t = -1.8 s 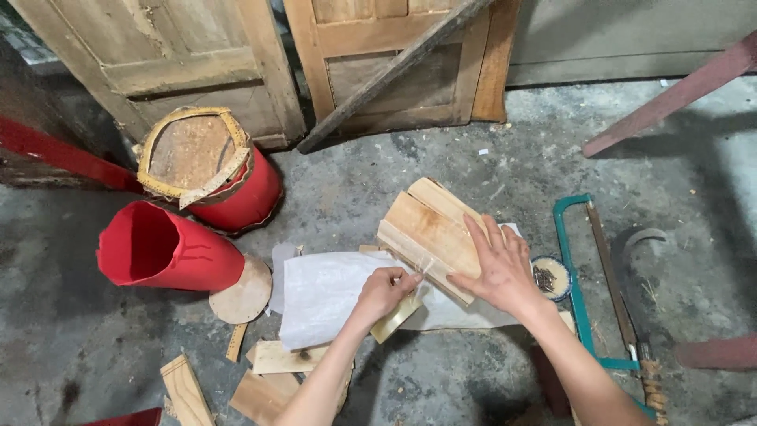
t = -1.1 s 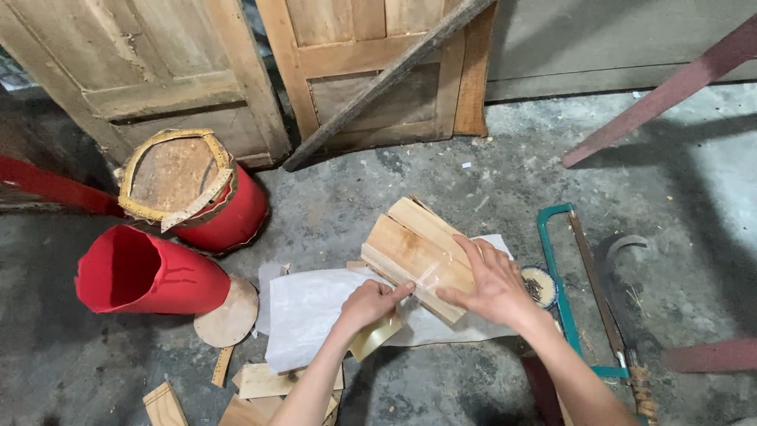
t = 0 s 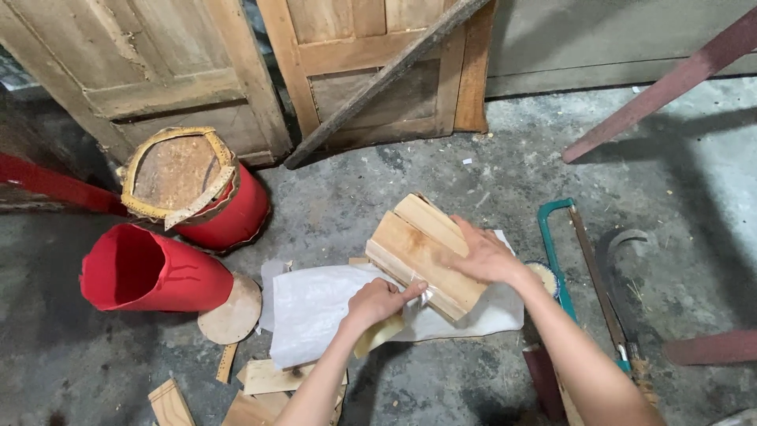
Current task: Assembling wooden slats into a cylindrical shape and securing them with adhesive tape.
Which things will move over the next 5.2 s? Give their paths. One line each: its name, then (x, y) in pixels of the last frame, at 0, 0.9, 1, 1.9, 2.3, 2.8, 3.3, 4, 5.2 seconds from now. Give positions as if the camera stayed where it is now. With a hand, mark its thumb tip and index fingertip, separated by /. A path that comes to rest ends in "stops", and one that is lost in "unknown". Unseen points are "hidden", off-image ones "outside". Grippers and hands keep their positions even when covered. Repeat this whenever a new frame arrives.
wooden slat cylinder: (428, 254) (439, 258) (438, 260) (432, 281) (416, 272) (417, 272) (417, 272) (418, 271) (420, 262)
roll of clear tape: (378, 333) (382, 323) (380, 325) (379, 351) (374, 342) (374, 349) (374, 350) (382, 333) (378, 319)
left hand: (425, 284)/(400, 312) (431, 286)/(397, 308) (429, 287)/(397, 306) (428, 306)/(389, 335) (425, 304)/(384, 321) (409, 333)/(391, 328) (408, 333)/(391, 322) (412, 312)/(393, 314) (417, 299)/(400, 305)
right hand: (436, 253)/(454, 220) (460, 223)/(451, 241) (460, 225)/(452, 241) (460, 249)/(452, 221) (415, 325)/(454, 262) (420, 318)/(453, 258) (421, 317)/(454, 258) (422, 315)/(455, 255) (420, 315)/(445, 261)

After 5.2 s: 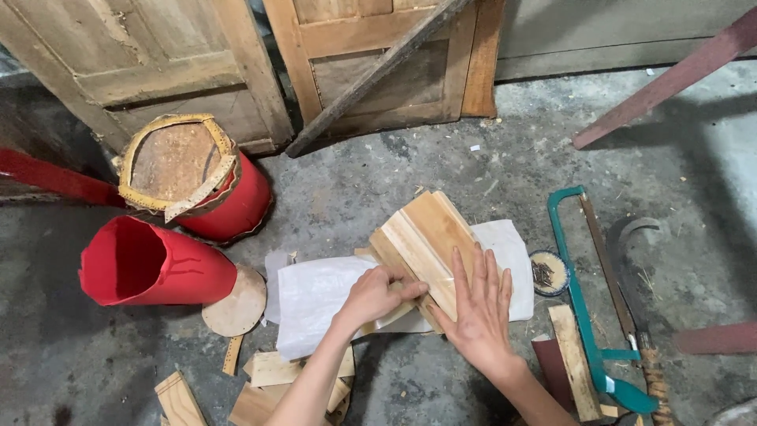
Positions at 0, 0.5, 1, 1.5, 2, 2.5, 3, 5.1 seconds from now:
wooden slat cylinder: (431, 254) (430, 253) (429, 254) (438, 250) (432, 255) (437, 257) (437, 256) (448, 258)
left hand: (427, 292)/(410, 298) (427, 287)/(405, 284) (425, 281)/(409, 291) (418, 276)/(409, 281) (411, 281)/(399, 290) (414, 280)/(402, 291) (415, 279)/(402, 290) (424, 281)/(408, 289)
right hand: (430, 308)/(457, 253) (430, 308)/(459, 251) (435, 305)/(466, 249) outside outside outside (581, 369)/(581, 357) outside/(738, 324)

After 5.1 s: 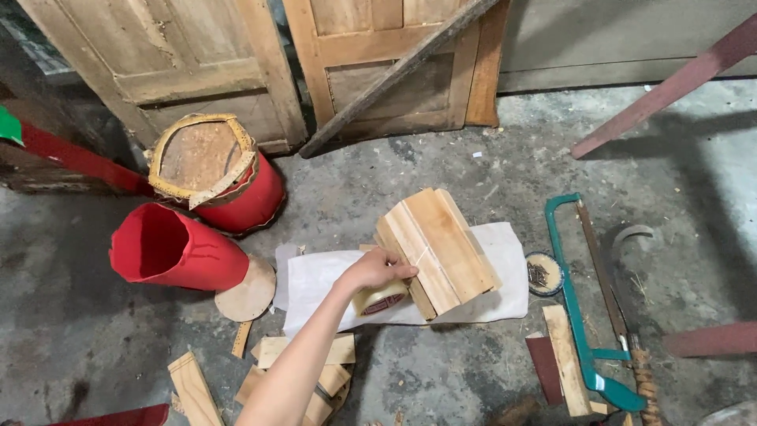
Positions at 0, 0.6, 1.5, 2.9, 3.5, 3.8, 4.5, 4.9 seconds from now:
roll of clear tape: (381, 297) (372, 292) stops
red utility knife: hidden (447, 326) (441, 323) (433, 315) (433, 317) (424, 307) (420, 299) (416, 292)
left hand: (414, 273)/(400, 281) (409, 276)/(395, 285) (405, 283)/(393, 282) stops
right hand: (729, 346)/(710, 321) (450, 326)/(440, 341) (442, 324)/(432, 340) (434, 311)/(424, 328) (432, 316)/(424, 333) (422, 307)/(413, 321) (420, 300)/(412, 316) (417, 297)/(411, 311)

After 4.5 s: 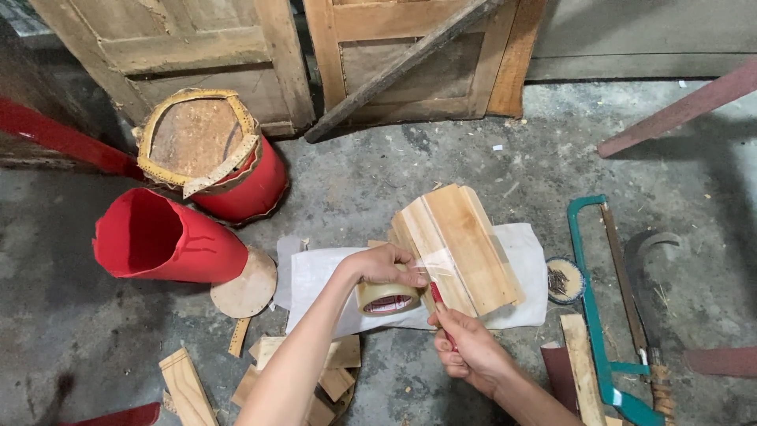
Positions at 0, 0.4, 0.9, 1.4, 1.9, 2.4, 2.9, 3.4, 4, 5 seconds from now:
roll of clear tape: (388, 297) (388, 297) (386, 298) (385, 299) (374, 306) (345, 341) (240, 390) (176, 395) stops
red utility knife: (441, 306) (437, 298) (433, 292) (433, 290) (437, 285) (437, 286) (437, 285) (438, 285) (435, 288) (464, 348)
left hand: (422, 286)/(410, 283) (420, 288)/(410, 284) (418, 289)/(407, 285) (418, 294)/(413, 278) (406, 294)/(400, 290) (354, 309)/(359, 283) (236, 369)/(217, 348) (205, 373)/(174, 354) (448, 256)/(442, 180) (422, 268)/(438, 195)
right hand: (441, 307)/(431, 324) (438, 304)/(430, 319) (432, 295)/(425, 311) (433, 293)/(427, 309) (437, 286)/(432, 303) (436, 286)/(430, 303) (436, 286)/(429, 302) (435, 285)/(430, 301) (434, 294)/(428, 305) (459, 363)/(454, 341)

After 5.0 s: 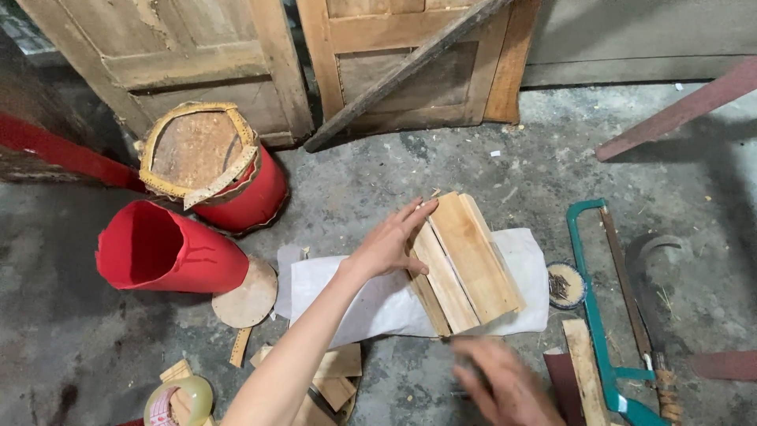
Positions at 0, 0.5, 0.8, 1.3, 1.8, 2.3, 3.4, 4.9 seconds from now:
wooden slat cylinder: (465, 262) (460, 261) (462, 262) (460, 261) (459, 261) (460, 262) (454, 265) (471, 284)
red utility knife: (467, 365) (484, 397) stops
left hand: (420, 276)/(434, 202) (417, 276)/(432, 204) (415, 273)/(432, 204) (413, 264)/(431, 205) (424, 271)/(432, 202) (415, 267)/(430, 203) (440, 244)/(406, 185) (484, 289)/(420, 217)
right hand: (459, 371)/(453, 349) (432, 330)/(431, 282) (427, 324)/(428, 273) (422, 318)/(422, 268) (437, 321)/(436, 274) (424, 321)/(421, 270) (463, 264)/(489, 228) (505, 279)/(502, 252)

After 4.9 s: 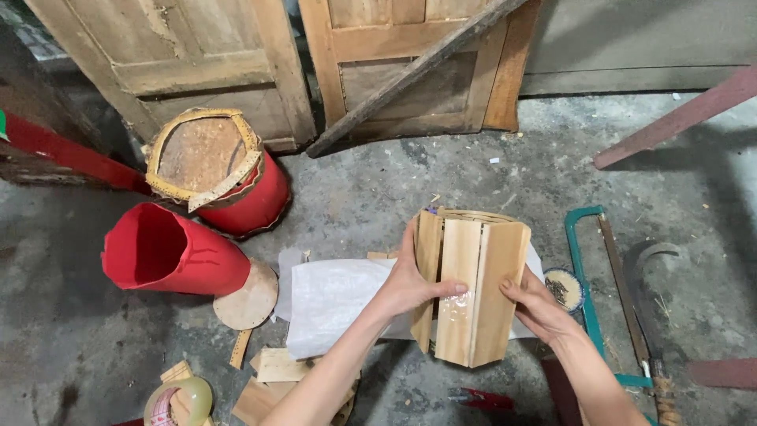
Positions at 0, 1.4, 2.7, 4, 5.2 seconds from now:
wooden slat cylinder: (470, 285) (532, 292) (508, 285) (499, 284) (501, 284)
left hand: (481, 288)/(419, 218) (508, 272)/(480, 241) (482, 265)/(458, 254) (423, 286)/(420, 282) (443, 288)/(441, 287)
right hand: (503, 281)/(501, 255) (573, 278)/(556, 280) (529, 266)/(539, 265) (487, 260)/(530, 252) (497, 263)/(531, 256)

